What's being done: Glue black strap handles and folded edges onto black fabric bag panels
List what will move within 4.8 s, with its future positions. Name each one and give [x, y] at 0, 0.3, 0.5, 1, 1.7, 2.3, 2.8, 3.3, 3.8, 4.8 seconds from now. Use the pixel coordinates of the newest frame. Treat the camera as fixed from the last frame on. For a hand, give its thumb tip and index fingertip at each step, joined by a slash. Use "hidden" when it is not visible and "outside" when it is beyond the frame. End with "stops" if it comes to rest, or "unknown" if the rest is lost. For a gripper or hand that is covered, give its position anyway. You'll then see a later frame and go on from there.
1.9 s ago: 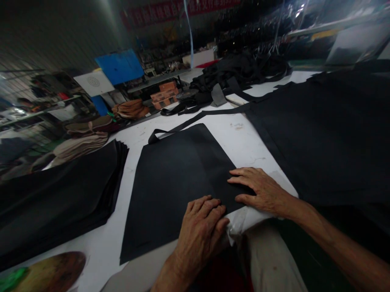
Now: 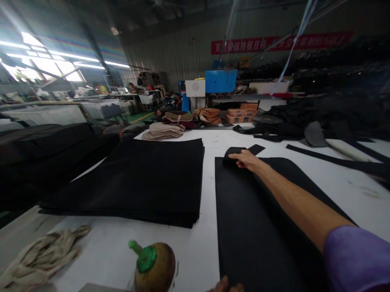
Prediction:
black fabric bag panel with straps: [274, 227] [288, 237] [305, 249] [320, 253] [328, 260] [326, 259] [324, 252] [322, 250] [327, 257] [320, 247]
right hand: [231, 153]/[232, 153] [232, 164]/[234, 166] [248, 199]/[251, 200] outside/[260, 289] outside outside outside outside outside outside

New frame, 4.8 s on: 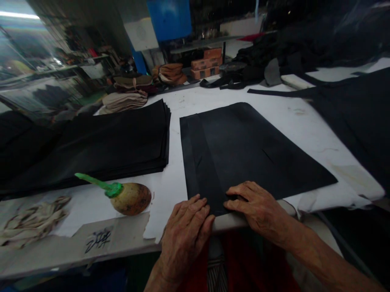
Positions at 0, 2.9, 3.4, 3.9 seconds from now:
black fabric bag panel with straps: [243, 152] [264, 161] [178, 103] [100, 155]
left hand: [207, 217]/[211, 209] [224, 128]/[219, 128] outside/[11, 43] [37, 162]/[38, 163]

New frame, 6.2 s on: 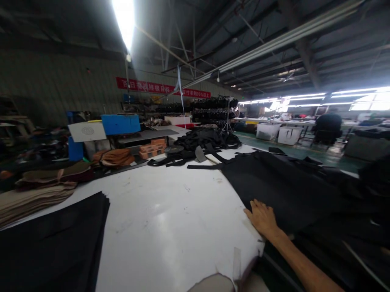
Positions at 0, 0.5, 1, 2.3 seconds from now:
black fabric bag panel with straps: [274, 187] [241, 206] [209, 225] [201, 232]
right hand: [248, 210]/[252, 204] [213, 248]/[207, 244] [165, 278]/[164, 276] outside

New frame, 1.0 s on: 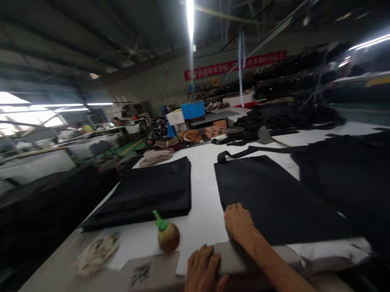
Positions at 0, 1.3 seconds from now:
black fabric bag panel with straps: [268, 195] [259, 197]
right hand: [228, 214]/[226, 213] [246, 251]/[239, 242]

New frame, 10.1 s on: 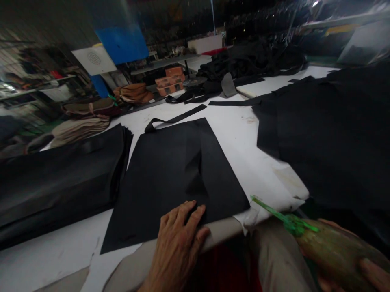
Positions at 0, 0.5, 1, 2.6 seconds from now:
left hand: [198, 228]/[203, 208] [198, 213]/[203, 201] [195, 218]/[204, 207] [207, 210]/[215, 204]

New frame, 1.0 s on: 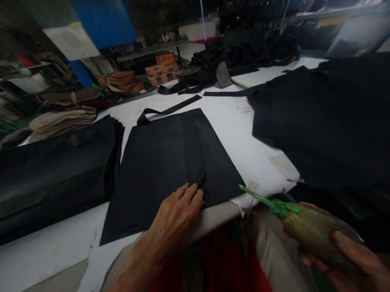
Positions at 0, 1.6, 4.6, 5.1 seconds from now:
black fabric bag panel with straps: [168, 166] [169, 173] [161, 177] [163, 176]
left hand: [194, 204]/[203, 194] [206, 196]/[214, 191] unknown

